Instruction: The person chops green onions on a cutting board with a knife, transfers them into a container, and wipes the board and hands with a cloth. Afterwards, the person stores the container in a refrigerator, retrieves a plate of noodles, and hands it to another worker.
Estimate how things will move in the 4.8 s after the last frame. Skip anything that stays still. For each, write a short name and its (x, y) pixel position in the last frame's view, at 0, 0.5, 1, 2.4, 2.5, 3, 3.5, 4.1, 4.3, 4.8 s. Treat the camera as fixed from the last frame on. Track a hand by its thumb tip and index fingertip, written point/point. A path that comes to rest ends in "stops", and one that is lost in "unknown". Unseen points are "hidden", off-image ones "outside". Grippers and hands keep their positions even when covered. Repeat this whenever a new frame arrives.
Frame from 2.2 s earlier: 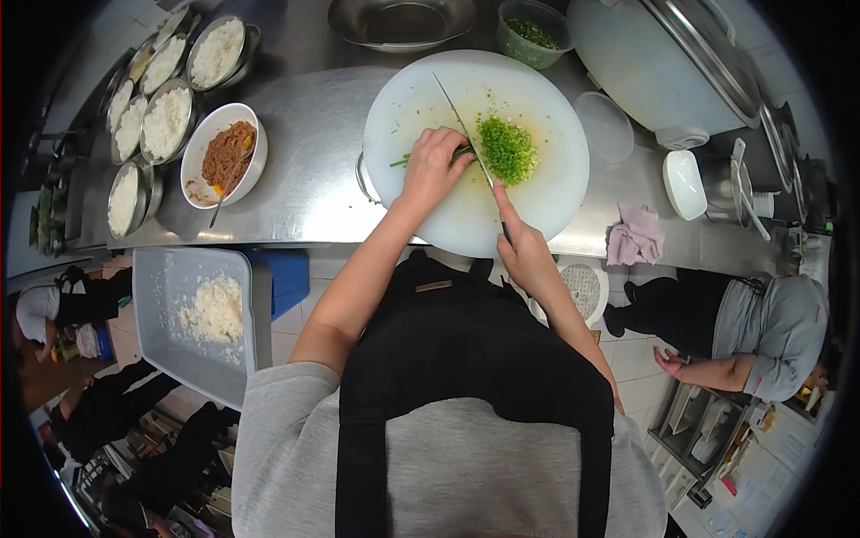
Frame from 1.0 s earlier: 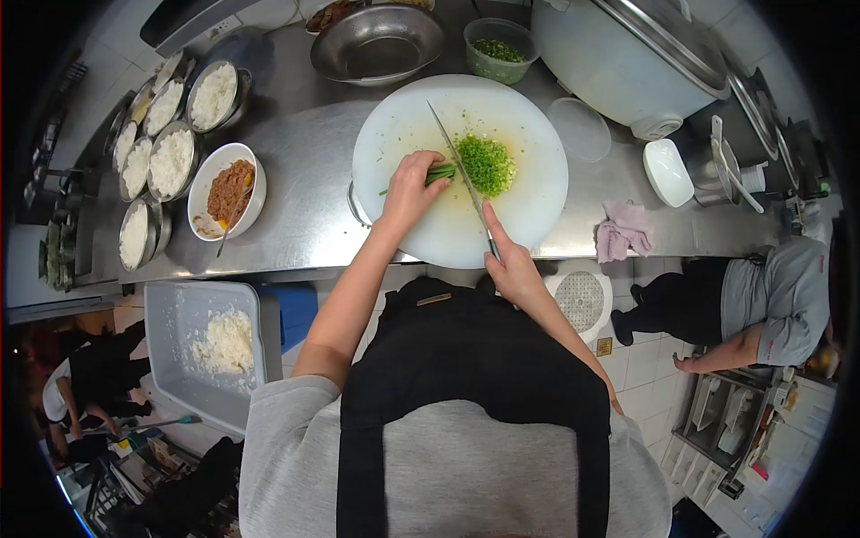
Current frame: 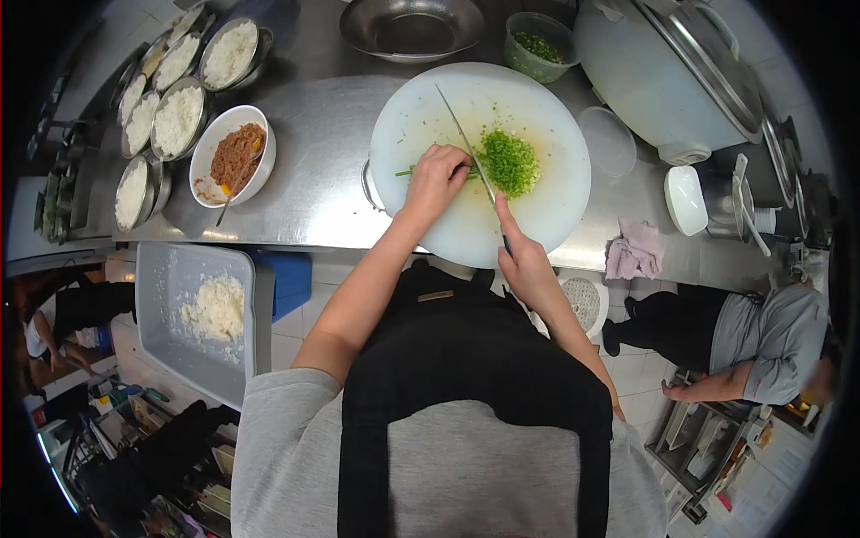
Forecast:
right hand: (503, 244)/(505, 187) (498, 240)/(493, 186) (490, 224)/(492, 168) (497, 221)/(499, 161) (492, 221)/(493, 164) (504, 229)/(506, 169) (496, 240)/(495, 183) (498, 228)/(488, 173) stops

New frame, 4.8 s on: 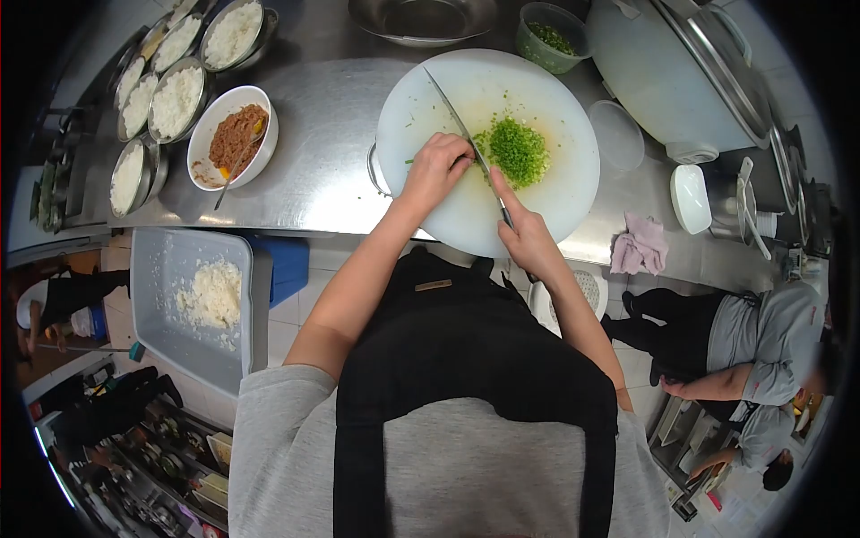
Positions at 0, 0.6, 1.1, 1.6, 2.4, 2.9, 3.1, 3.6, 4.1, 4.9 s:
long kitchen knife with black handle: (480, 157) (502, 161) (488, 166) (471, 141) (510, 164) (521, 172) (523, 179) (524, 181) (519, 168) (520, 152)
bunch of green onion stalks: (443, 159) (459, 160) (456, 159) (451, 163) (461, 159) (460, 158) (457, 157) (460, 158) (459, 156) (468, 163)
right hand: (504, 221)/(498, 162) (511, 226)/(517, 166) (503, 232)/(511, 174) (486, 196)/(482, 148) (506, 225)/(523, 165) (510, 233)/(532, 174) (512, 232)/(537, 175) (515, 232)/(541, 174) (512, 229)/(535, 172) (510, 227)/(528, 170)

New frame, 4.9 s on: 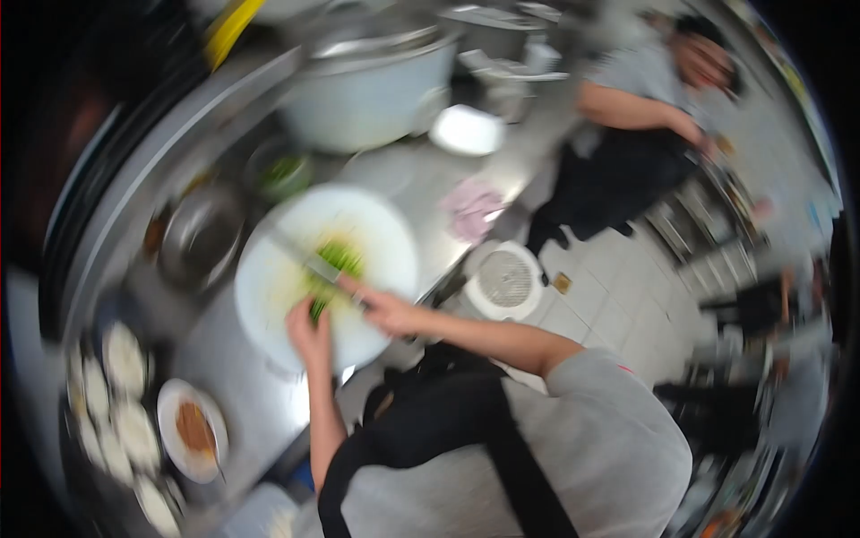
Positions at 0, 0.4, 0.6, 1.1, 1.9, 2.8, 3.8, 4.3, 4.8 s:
long kitchen knife with black handle: (327, 272) (316, 292) (322, 298) (326, 308) (313, 304) (316, 314) (331, 304) (318, 297) (321, 305)
right hand: (375, 315)/(343, 274) (367, 318)/(340, 289) (381, 328)/(353, 301) (381, 336)/(354, 309) (365, 330)/(338, 302) (363, 335)/(334, 310) (374, 325)/(348, 299) (365, 317)/(335, 292) (367, 325)/(338, 299)

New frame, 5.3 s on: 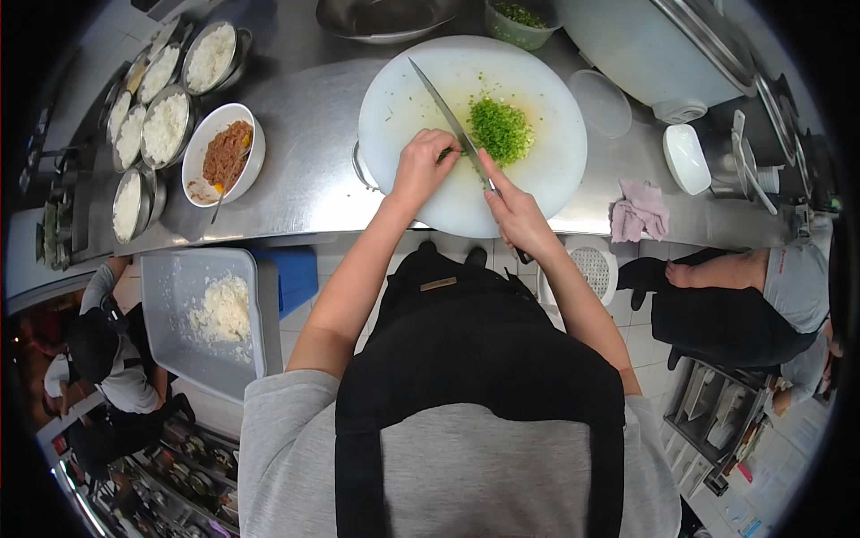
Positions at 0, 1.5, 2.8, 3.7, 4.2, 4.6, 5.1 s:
long kitchen knife with black handle: (470, 149) (460, 148) (461, 151) (453, 148) (466, 148) (460, 153) (450, 148)
right hand: (490, 191)/(484, 149) (490, 206)/(483, 160) (491, 213)/(485, 167) (479, 197)/(471, 150) (489, 200)/(485, 155) (486, 209)/(482, 163) (480, 201)/(472, 155)

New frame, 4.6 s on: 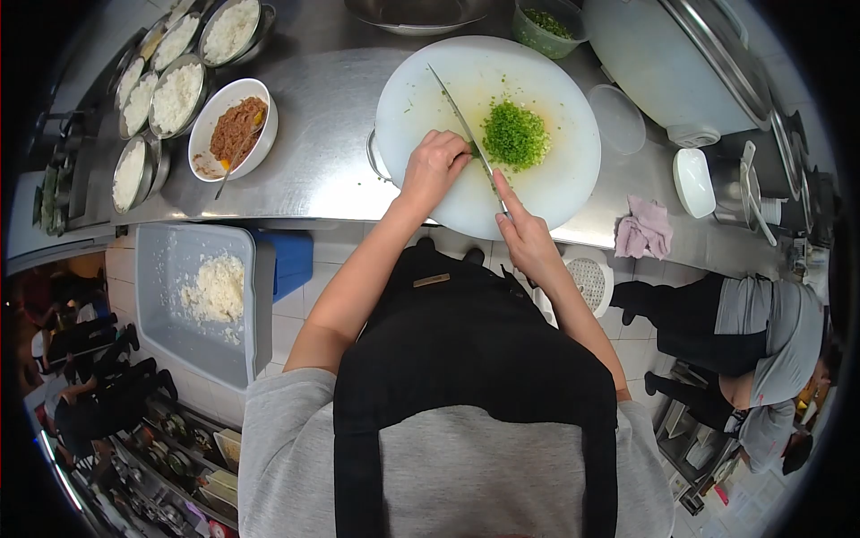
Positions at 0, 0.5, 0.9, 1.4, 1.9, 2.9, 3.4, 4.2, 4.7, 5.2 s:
right hand: (500, 212)/(500, 166) (494, 203)/(491, 156) (488, 198)/(485, 155) (504, 201)/(504, 157) (496, 207)/(495, 161) (493, 186)/(493, 144) (497, 213)/(495, 167) (493, 185)/(494, 145) (496, 206)/(496, 161) (484, 198)/(483, 151)

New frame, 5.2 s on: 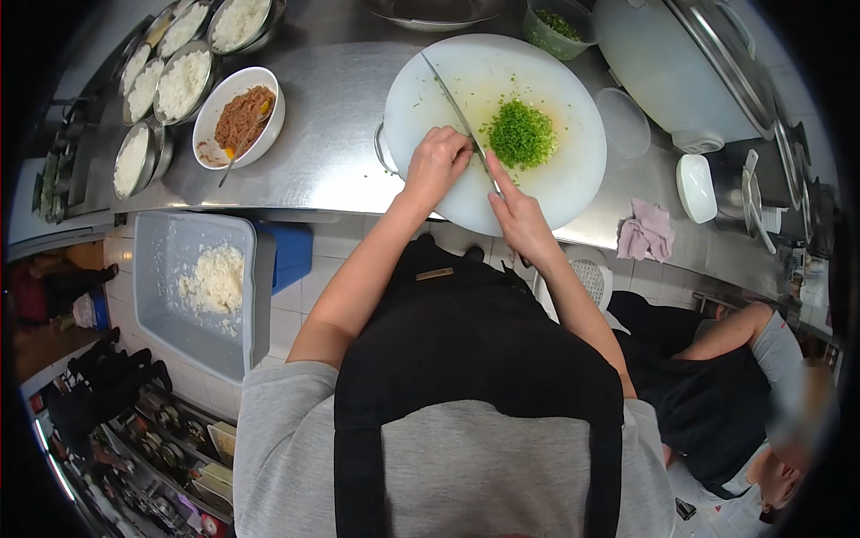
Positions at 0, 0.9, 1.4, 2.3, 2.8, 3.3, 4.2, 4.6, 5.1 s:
long kitchen knife with black handle: (474, 143) (468, 145) (498, 145) (477, 146) (477, 145) (475, 148) (492, 145) (486, 153) (467, 146)
bunch of green onion stalks: (460, 151) (456, 153) (477, 148) (466, 154) (464, 157) (464, 158) (472, 155) (467, 154) (461, 153)
left hand: (466, 151)/(466, 147) (461, 155)/(461, 151) (469, 149)/(469, 139) (466, 152)/(466, 148) (462, 156)/(463, 154) (458, 157)/(458, 154) (458, 117)/(456, 114) (460, 153)/(459, 142) (460, 150)/(457, 147)
right hand: (491, 194)/(492, 148) (485, 194)/(483, 148) (512, 196)/(514, 152) (492, 201)/(494, 157) (492, 196)/(492, 150) (489, 194)/(489, 150) (505, 198)/(509, 152) (498, 209)/(501, 164) (481, 200)/(486, 154)

